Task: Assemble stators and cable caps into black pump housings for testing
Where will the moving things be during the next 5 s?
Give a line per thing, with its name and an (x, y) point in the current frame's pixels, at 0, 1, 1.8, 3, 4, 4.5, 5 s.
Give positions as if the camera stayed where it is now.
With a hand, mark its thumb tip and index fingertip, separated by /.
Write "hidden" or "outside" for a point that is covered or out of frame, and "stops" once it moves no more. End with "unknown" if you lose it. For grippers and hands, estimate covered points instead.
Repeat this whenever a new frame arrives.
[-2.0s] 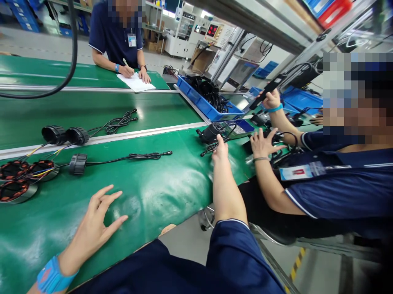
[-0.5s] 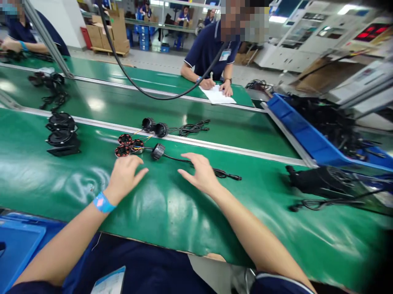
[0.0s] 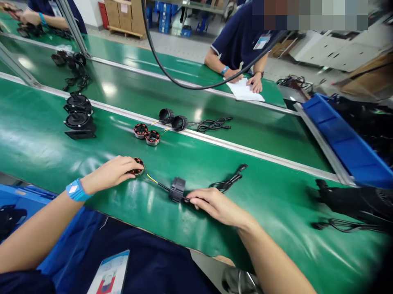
black pump housing: (80, 125) (78, 115) (155, 185) (150, 185) (159, 186) (156, 183) (137, 160)
stator with wired black cable cap: (177, 189) (177, 215) (175, 232) (173, 233) (163, 238) (152, 236) (156, 166)
left hand: (134, 174)/(142, 169) (93, 131)/(94, 130) (158, 156)/(155, 170) (152, 208)/(137, 208) (176, 215)/(147, 169) (165, 184)/(153, 176) (142, 158)/(134, 138)
right hand: (191, 200)/(185, 204) (145, 188)/(142, 185) (164, 206)/(164, 174) (153, 202)/(156, 175) (154, 197)/(156, 175) (163, 281)/(153, 270) (162, 210)/(149, 200)

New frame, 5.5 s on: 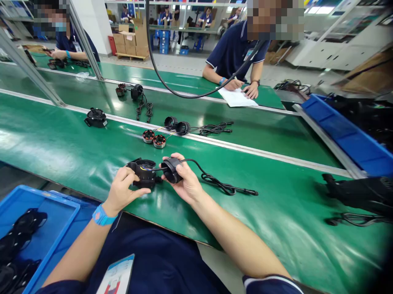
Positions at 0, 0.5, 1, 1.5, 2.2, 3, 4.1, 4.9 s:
black pump housing: (143, 174) (148, 184) (150, 194) (147, 195) (155, 199) (156, 196) (166, 192) (361, 201)
stator with wired black cable cap: (171, 170) (183, 170) (167, 157) (166, 166) (162, 179) (154, 190) (163, 187) (371, 194)
left hand: (148, 188)/(137, 182) (155, 190)/(153, 182) (160, 205)/(150, 195) (159, 202)/(141, 199) (157, 207)/(151, 199) (159, 200)/(149, 156) (179, 201)/(177, 163) (187, 200)/(191, 180)
right hand: (177, 168)/(173, 157) (171, 183)/(168, 164) (168, 176)/(170, 148) (154, 179)/(170, 147) (157, 193)/(151, 167) (157, 211)/(144, 178) (179, 185)/(177, 188) outside

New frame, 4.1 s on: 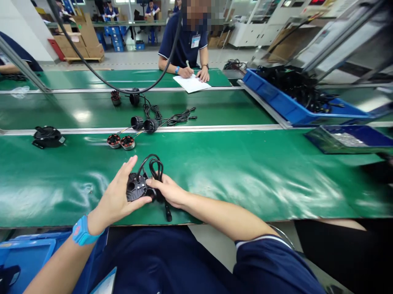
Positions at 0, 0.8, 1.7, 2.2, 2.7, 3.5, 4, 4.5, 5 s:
black pump housing: (140, 191) (286, 144) (286, 142) (280, 140) (272, 137) (272, 137) (272, 137) (272, 137) hidden
stator with wired black cable cap: (138, 187) (291, 137) (291, 137) hidden hidden (297, 136) (297, 136) (297, 136) hidden
stator with wired black cable cap: (150, 126) (150, 126) (150, 126) (150, 126) (150, 126) (160, 149) (157, 160) (152, 156) (152, 156)
stator with wired black cable cap: (137, 123) (137, 123) (137, 123) (137, 123) (137, 123) (150, 137) (148, 144) (143, 140) (143, 140)
stator with wired black cable cap: (134, 99) (134, 99) (134, 99) (134, 99) (134, 99) (134, 99) (134, 99) (157, 95) (175, 91)
left hand: (148, 196)/(135, 160) (163, 192)/(162, 171) (162, 192)/(161, 173) (161, 192)/(162, 176) (126, 160)/(118, 148) (132, 166)/(123, 167) (130, 184)/(120, 182) (111, 162)/(109, 165) (110, 160)/(111, 161)
right hand: (144, 181)/(148, 184) (307, 143)/(304, 149) (307, 139)/(294, 140) unknown

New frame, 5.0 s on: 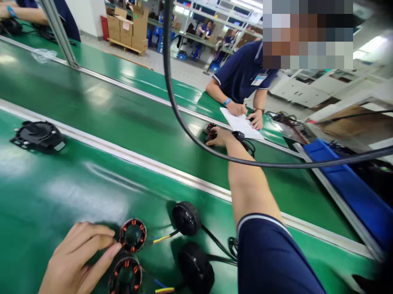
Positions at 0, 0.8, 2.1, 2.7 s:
stator with wired black cable cap: (238, 139) (158, 191) (178, 206) (179, 202)
stator with wired black cable cap: hidden (154, 163) (169, 179) (172, 175)
left hand: (109, 247)/(111, 248) (118, 220)/(116, 211) (114, 225)/(113, 216) (118, 201)/(119, 189)
right hand: (206, 144)/(211, 131) (145, 192)/(141, 174) (183, 196)/(190, 207) (194, 185)/(193, 182)

